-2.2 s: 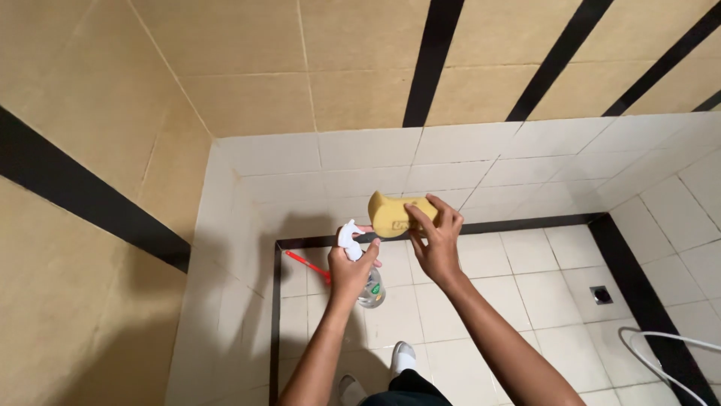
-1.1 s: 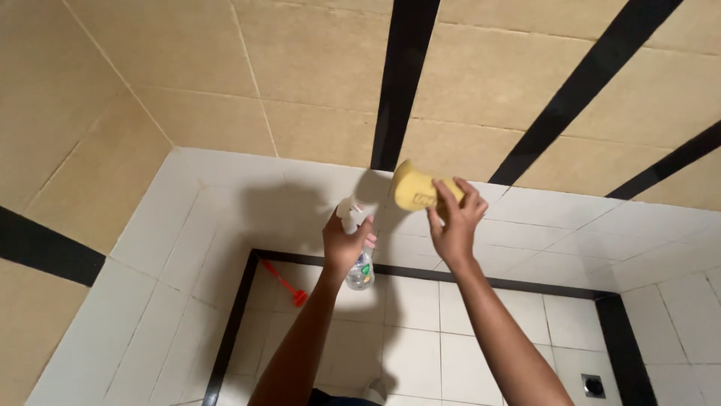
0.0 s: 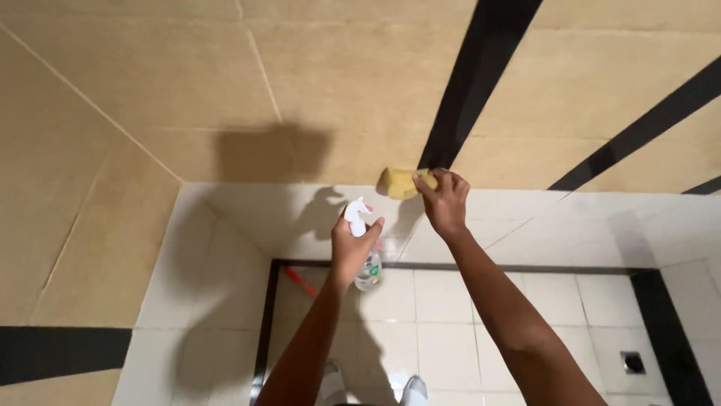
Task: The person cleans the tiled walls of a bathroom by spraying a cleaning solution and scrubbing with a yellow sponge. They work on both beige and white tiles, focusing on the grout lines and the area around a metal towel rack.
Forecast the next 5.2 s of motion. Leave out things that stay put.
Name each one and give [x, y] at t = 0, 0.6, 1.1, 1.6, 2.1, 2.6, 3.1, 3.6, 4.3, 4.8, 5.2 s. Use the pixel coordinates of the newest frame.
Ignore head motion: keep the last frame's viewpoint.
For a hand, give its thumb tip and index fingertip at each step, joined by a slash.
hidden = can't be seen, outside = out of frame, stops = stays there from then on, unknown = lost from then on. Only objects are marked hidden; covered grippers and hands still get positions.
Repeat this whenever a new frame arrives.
yellow sponge: [410, 183] [465, 126] [501, 50] [470, 121] outside [432, 62] outside [375, 27] [376, 40] outside [320, 78]
clear spray bottle with white trigger: [364, 249] [372, 242] [405, 194] [411, 137] [393, 146] [359, 122] [350, 136] [338, 138] [330, 153] [319, 154] [299, 146]
left hand: [382, 222]/[372, 213] [392, 216]/[383, 206] [432, 163]/[422, 143] [447, 75]/[423, 77] [425, 95]/[403, 79] [372, 57]/[351, 57] [367, 79]/[342, 70] [358, 84]/[333, 69] [345, 99]/[319, 87] [333, 102]/[305, 89] [294, 83]/[277, 95]
right hand: [424, 189]/[413, 175] [477, 141]/[476, 113] [523, 73]/[520, 34] [489, 129]/[481, 106] outside [452, 80]/[441, 45] outside [404, 41]/outside [401, 54]/[385, 15] outside [358, 93]/[324, 66]

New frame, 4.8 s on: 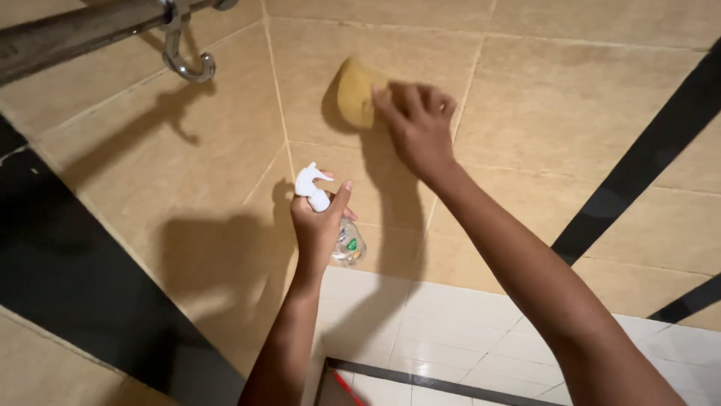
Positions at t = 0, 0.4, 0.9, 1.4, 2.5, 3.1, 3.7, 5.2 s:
yellow sponge: [367, 96] [344, 175] [327, 53] [318, 146] [328, 259] [334, 247] [368, 281] outside
clear spray bottle with white trigger: [336, 221] [323, 215] [325, 230] [330, 258] [330, 318] [336, 336] [326, 342] outside
left hand: [349, 186]/[332, 177] [324, 172]/[313, 180] [337, 189]/[316, 184] [337, 223]/[321, 217] [333, 287]/[326, 282] [337, 301]/[326, 302] [330, 309]/[322, 306] outside/[521, 390]
right hand: [394, 117]/[376, 87] [371, 186]/[348, 166] [360, 72]/[340, 39] [346, 163]/[326, 139] [355, 266]/[334, 253] [360, 257]/[338, 245] [388, 289]/[369, 274] outside

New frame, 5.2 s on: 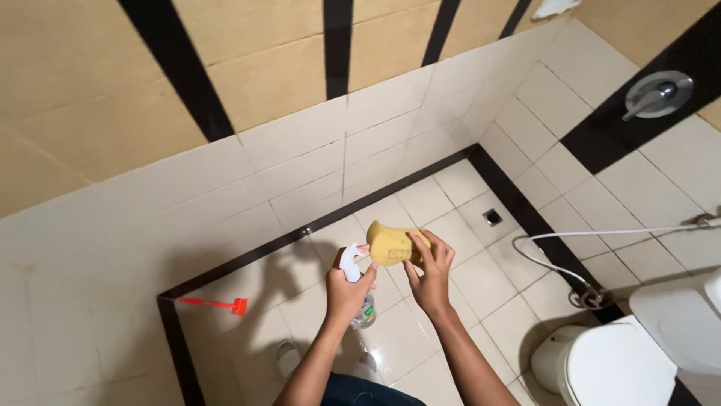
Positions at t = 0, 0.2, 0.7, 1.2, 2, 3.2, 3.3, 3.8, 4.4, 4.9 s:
yellow sponge: [397, 245] [409, 237] [399, 217] [388, 203] [406, 187] [401, 179] [400, 175] [393, 171] [390, 163] [365, 129]
clear spray bottle with white trigger: [358, 291] [369, 279] [360, 255] [348, 242] [392, 229] [353, 224] [352, 225] [350, 232] [356, 247] [354, 245]
left hand: [377, 265]/[366, 250] [389, 256]/[380, 240] [379, 233]/[373, 220] [366, 220]/[361, 210] [397, 204]/[384, 197] [359, 201]/[349, 204] [357, 203]/[347, 201] [355, 211]/[347, 212] [363, 231]/[356, 230] [359, 230]/[351, 227]
right hand: [405, 263]/[409, 234] [419, 256]/[427, 227] [412, 237]/[417, 208] [403, 222]/[406, 192] [422, 199]/[417, 171] [409, 190]/[412, 169] [407, 187]/[412, 167] [399, 182]/[405, 165] [399, 175]/[404, 160] [380, 141]/[376, 129]

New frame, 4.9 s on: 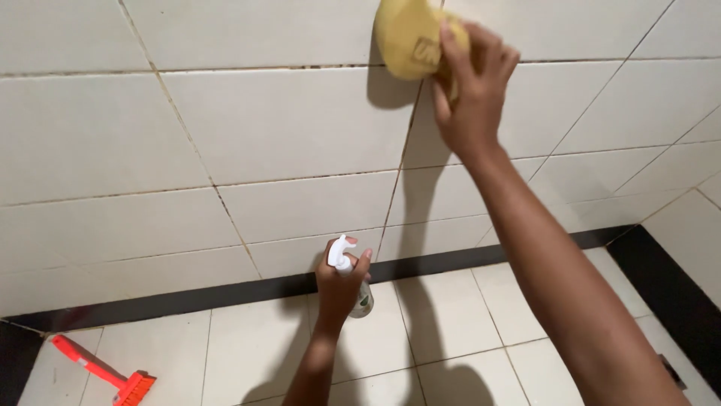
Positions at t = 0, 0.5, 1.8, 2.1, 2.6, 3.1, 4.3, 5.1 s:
yellow sponge: [419, 36] [385, 211] [384, 166] [368, 210] [385, 146] [352, 238] [355, 250] [350, 217]
clear spray bottle with white trigger: [353, 280] [361, 280] [339, 296] [337, 297] [338, 295] [337, 294] [339, 297] [330, 289]
left hand: [370, 255]/[356, 246] [380, 253]/[366, 241] [355, 269]/[344, 261] [353, 271]/[342, 263] [349, 261]/[336, 268] [345, 262]/[332, 257] [344, 267]/[332, 262] [333, 261]/[322, 252]
right hand: [443, 78]/[443, 30] [406, 218]/[389, 205] [401, 182]/[393, 161] [387, 218]/[373, 206] [403, 164]/[398, 139] [377, 239]/[355, 231] [383, 253]/[360, 241] [371, 224]/[355, 210]

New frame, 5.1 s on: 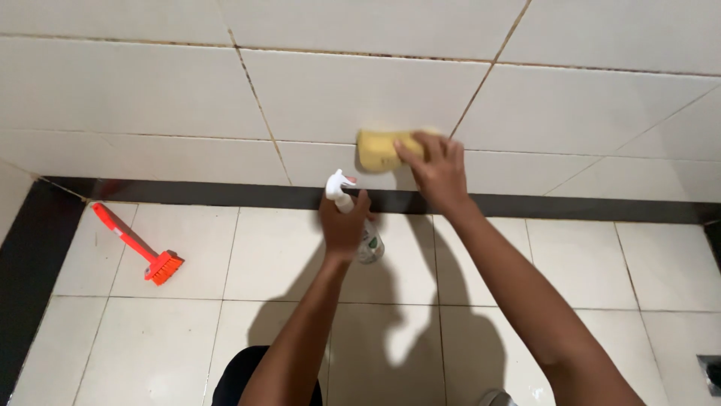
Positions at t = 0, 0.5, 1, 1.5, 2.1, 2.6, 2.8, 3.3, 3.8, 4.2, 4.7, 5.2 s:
yellow sponge: [391, 150] [386, 92] [355, 160] [358, 51] [327, 170] [387, 21] [385, 25] [337, 167] [388, 40] [385, 157] [468, 74] [461, 90]
clear spray bottle with white trigger: [358, 221] [339, 213] [314, 214] [314, 218] [314, 216] [323, 216] [323, 217] [327, 217] [346, 228] [356, 224] [383, 226] [398, 233]
left hand: [365, 193]/[355, 183] [343, 178]/[333, 179] [319, 181]/[306, 173] [315, 180]/[310, 184] [315, 181]/[304, 173] [328, 180]/[321, 182] [332, 181]/[322, 187] [333, 187]/[320, 177] [360, 194]/[352, 195] [373, 196]/[363, 191] [402, 200]/[394, 192] [419, 209]/[409, 204]
right hand: [412, 162]/[397, 143] [407, 115]/[397, 86] [383, 170]/[361, 152] [380, 87]/[372, 47] [355, 177]/[333, 160] [413, 68]/[415, 21] [410, 72]/[409, 27] [365, 176]/[339, 160] [421, 79]/[406, 39] [412, 168]/[389, 152] [497, 89]/[490, 65] [486, 114]/[478, 86]

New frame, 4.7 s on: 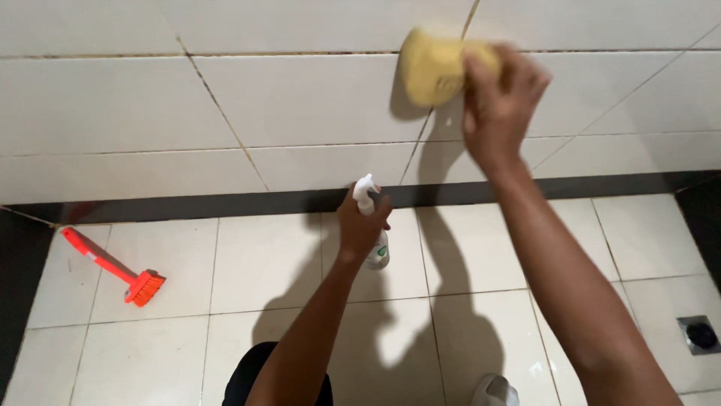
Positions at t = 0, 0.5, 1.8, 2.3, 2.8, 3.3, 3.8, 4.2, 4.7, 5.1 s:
yellow sponge: [444, 68] [438, 84] [425, 113] [393, 195] [333, 115] [340, 123] [336, 195] [293, 147] [282, 111] [299, 187]
clear spray bottle with white trigger: [372, 226] [388, 232] [379, 242] [362, 244] [344, 238] [336, 241] [320, 246] [318, 246] stops
left hand: [388, 198]/[380, 191] [406, 205]/[395, 201] [397, 215]/[386, 208] [377, 218]/[366, 210] [352, 209]/[339, 203] [340, 206]/[327, 207] [323, 211]/[309, 209] [316, 210]/[300, 206] [315, 209]/[308, 221] [312, 211]/[299, 211]
right hand: [473, 80]/[466, 57] [464, 106]/[455, 79] [442, 131]/[436, 105] [418, 196]/[397, 185] [362, 133]/[346, 109] [362, 141]/[353, 118] [358, 198]/[338, 187] [322, 155]/[303, 139] [311, 130]/[293, 107] [321, 187]/[303, 178]

